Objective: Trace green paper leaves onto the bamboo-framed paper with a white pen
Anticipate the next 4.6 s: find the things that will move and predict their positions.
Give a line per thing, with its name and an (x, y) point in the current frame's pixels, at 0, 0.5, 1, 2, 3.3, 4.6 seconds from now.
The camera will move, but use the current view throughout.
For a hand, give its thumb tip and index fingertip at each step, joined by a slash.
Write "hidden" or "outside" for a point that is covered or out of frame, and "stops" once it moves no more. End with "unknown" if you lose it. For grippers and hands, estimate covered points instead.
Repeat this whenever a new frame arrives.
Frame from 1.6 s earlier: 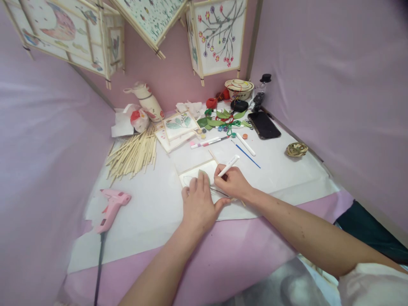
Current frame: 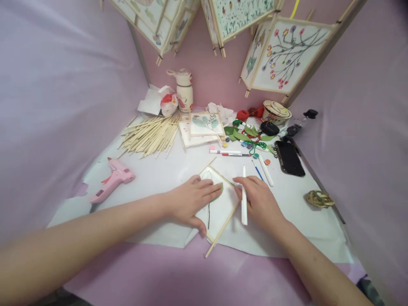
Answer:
white pen: (244, 196) (237, 203) (237, 203) (239, 200) (232, 163) (233, 165)
left hand: (209, 235)/(226, 195) (210, 235)/(224, 194) (247, 233)/(228, 196) (218, 201)/(221, 188) (245, 222)/(227, 192) (245, 221)/(227, 192)
right hand: (238, 190)/(232, 184) (232, 195)/(224, 190) (232, 199)/(224, 191) (239, 196)/(224, 189) (220, 168)/(220, 173) (223, 174)/(226, 175)

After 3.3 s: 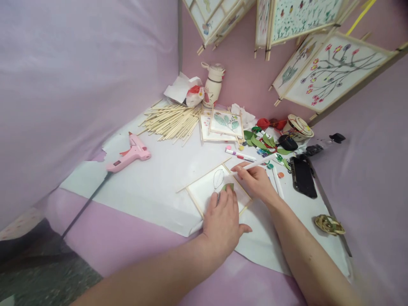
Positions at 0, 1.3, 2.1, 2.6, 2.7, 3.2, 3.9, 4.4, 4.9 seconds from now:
white pen: (252, 165) (251, 167) (246, 169) (247, 169) (248, 168) (251, 168) (239, 171) (244, 167) (243, 168)
right hand: (238, 167)/(235, 172) (239, 174)/(241, 175) (236, 175)/(238, 177) (237, 175)/(239, 176) (238, 175)/(240, 176) (240, 174)/(242, 175) (233, 175)/(234, 178) stops

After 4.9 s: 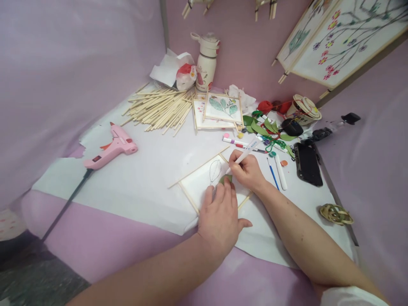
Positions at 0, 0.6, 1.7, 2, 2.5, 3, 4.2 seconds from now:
white pen: (241, 158) (235, 162) (235, 164) (234, 164) (234, 164) (242, 159) (242, 171)
right hand: (232, 165)/(234, 169) (229, 167)/(230, 171) (229, 168)/(229, 171) (227, 170)/(227, 174) (226, 170)/(227, 174) (231, 165)/(231, 169) (240, 172)/(237, 171)

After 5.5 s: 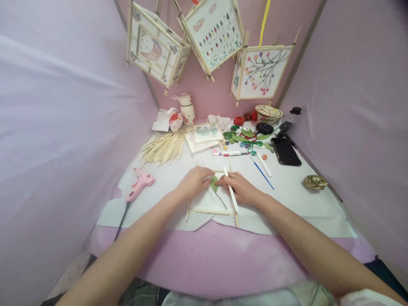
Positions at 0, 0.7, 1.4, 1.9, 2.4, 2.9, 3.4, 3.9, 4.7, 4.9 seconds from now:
white pen: hidden (226, 187) (232, 200) (242, 201) (233, 199) (232, 200) (232, 201) (233, 201) (234, 201) (238, 202)
left hand: (211, 181)/(216, 176) (200, 176)/(205, 175) (209, 183)/(218, 181) (214, 185)/(219, 179) stops

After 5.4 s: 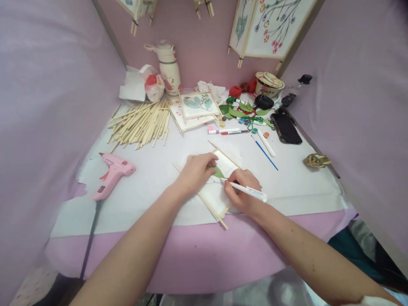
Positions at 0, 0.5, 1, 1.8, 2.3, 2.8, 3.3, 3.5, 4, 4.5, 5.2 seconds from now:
white pen: (244, 189) (262, 183) (249, 187) (249, 184) (251, 185) (257, 184) (252, 184) (259, 183) (260, 181) (266, 178) (256, 182)
right hand: (229, 182)/(233, 188) (240, 179)/(245, 185) (231, 181)/(235, 187) (233, 181)/(238, 186) (235, 181)/(240, 186) (240, 181)/(246, 186) (237, 182)/(242, 186) (242, 183)/(248, 187) (241, 181)/(245, 185) (245, 183)/(251, 186) (236, 181)/(241, 186)

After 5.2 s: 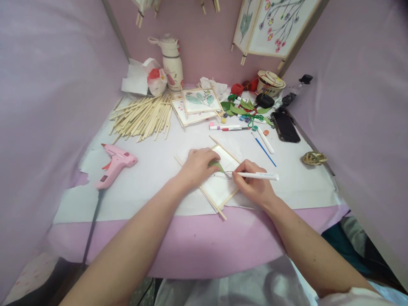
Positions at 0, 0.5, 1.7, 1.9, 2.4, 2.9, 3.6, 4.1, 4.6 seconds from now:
white pen: (254, 175) (262, 173) (249, 173) (253, 171) (275, 159) (266, 165) (246, 177) (256, 172) (242, 176)
green paper leaf with stem: (216, 165) (216, 165) (219, 165) (222, 159) (255, 134) (246, 141) (226, 159) (242, 141) (233, 158)
bamboo-framed paper with leaf outlines: (216, 178) (216, 178) (216, 178) (216, 178) (216, 175) (214, 178) (213, 178) (213, 168) (209, 168)
left hand: (220, 167)/(219, 163) (220, 167)/(219, 163) (217, 162)/(220, 159) (209, 151)/(211, 146) (200, 152)/(202, 147) (195, 158)/(198, 156) (186, 165)/(189, 167) (193, 151)/(195, 150) (219, 173)/(221, 172)
right hand: (236, 174)/(240, 178) (242, 175)/(248, 179) (237, 170)/(236, 168) (247, 165)/(245, 168) (265, 153)/(266, 153) (255, 162)/(256, 163) (240, 175)/(242, 175) (247, 165)/(250, 165) (229, 172)/(235, 171)

